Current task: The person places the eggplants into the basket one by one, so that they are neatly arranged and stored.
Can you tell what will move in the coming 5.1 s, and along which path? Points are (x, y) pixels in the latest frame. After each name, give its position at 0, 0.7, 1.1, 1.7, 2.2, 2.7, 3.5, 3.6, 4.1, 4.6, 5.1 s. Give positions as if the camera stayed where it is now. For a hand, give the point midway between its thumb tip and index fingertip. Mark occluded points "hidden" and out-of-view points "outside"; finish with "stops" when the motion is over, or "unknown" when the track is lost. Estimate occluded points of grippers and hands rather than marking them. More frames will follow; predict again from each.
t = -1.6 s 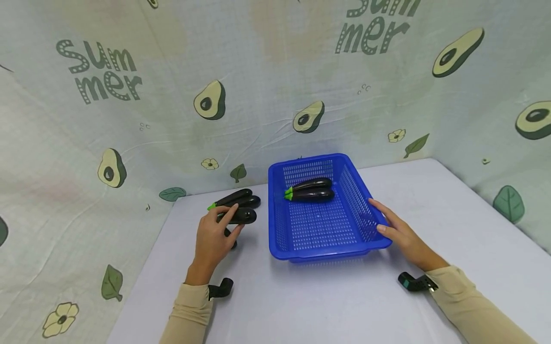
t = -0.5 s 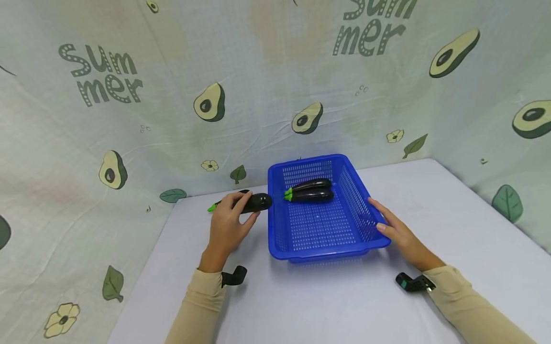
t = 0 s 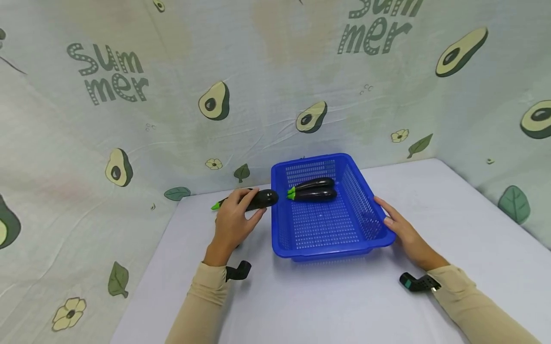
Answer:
dark purple eggplant: (257, 200) (271, 194) (278, 191) (296, 188) (308, 179) (312, 179) (317, 185) (317, 186) (316, 189) (316, 193) (316, 195)
left hand: (262, 202) (276, 194) (284, 191) (303, 189) (316, 181) (323, 181) (326, 187) (326, 188) (325, 192) (325, 195) (327, 198)

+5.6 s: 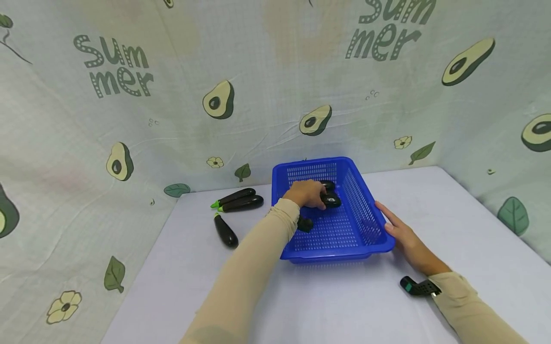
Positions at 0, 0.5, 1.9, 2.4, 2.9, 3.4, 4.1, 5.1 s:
dark purple eggplant: (319, 198) (318, 196) (310, 221) stops
left hand: (328, 202) (327, 202) (322, 193) (304, 188) (279, 198) (258, 208) (229, 213) (222, 233)

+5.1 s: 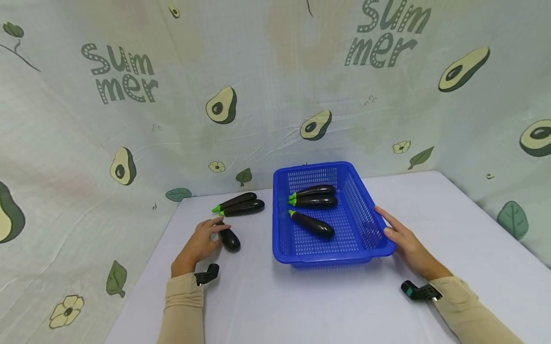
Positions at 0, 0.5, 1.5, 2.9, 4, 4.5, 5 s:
dark purple eggplant: (227, 236) (227, 236) (227, 236) (236, 225) (244, 218) (247, 213) (252, 212)
left hand: (224, 237) (227, 238) (229, 240) (240, 227) (246, 220) (250, 215) (254, 214)

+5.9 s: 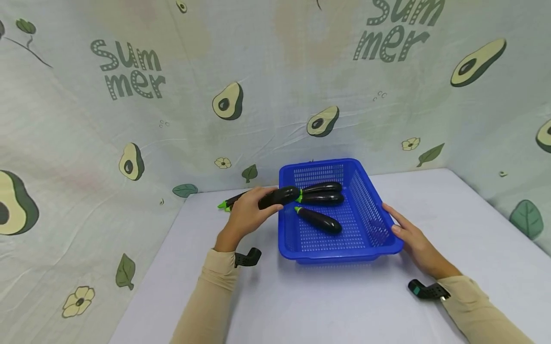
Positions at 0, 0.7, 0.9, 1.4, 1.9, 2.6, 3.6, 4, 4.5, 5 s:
dark purple eggplant: (277, 198) (303, 184) (310, 182) (324, 180) (328, 184) (325, 188) (322, 192) (322, 194) (323, 197) (325, 208)
left hand: (281, 199) (308, 186) (316, 182) (330, 184) (333, 187) (332, 192) (324, 197) (325, 199) stops

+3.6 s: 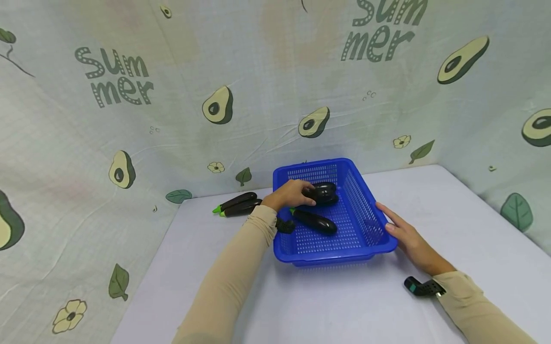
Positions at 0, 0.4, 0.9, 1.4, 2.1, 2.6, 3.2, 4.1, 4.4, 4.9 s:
dark purple eggplant: (315, 193) (316, 195) (317, 197) (319, 209) stops
left hand: (318, 198) (319, 200) (321, 201) (321, 201) (283, 175) (249, 198) (248, 209) stops

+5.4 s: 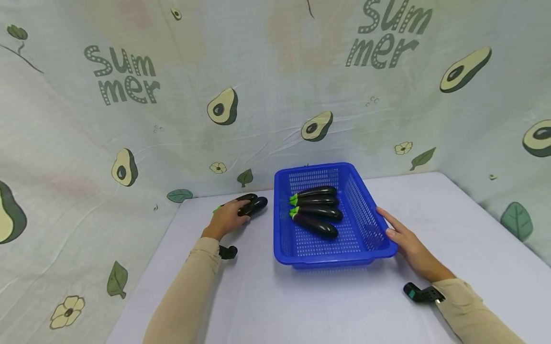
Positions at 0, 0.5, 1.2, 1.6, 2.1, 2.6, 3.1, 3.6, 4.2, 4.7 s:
dark purple eggplant: (250, 207) (252, 204) (254, 199) (254, 196) (261, 192) (264, 189) (268, 185) (271, 182) (284, 181) (306, 184)
left hand: (249, 212) (251, 207) (249, 198) (251, 200) (258, 195) (262, 193) (266, 188) (270, 187) (283, 183) (303, 186)

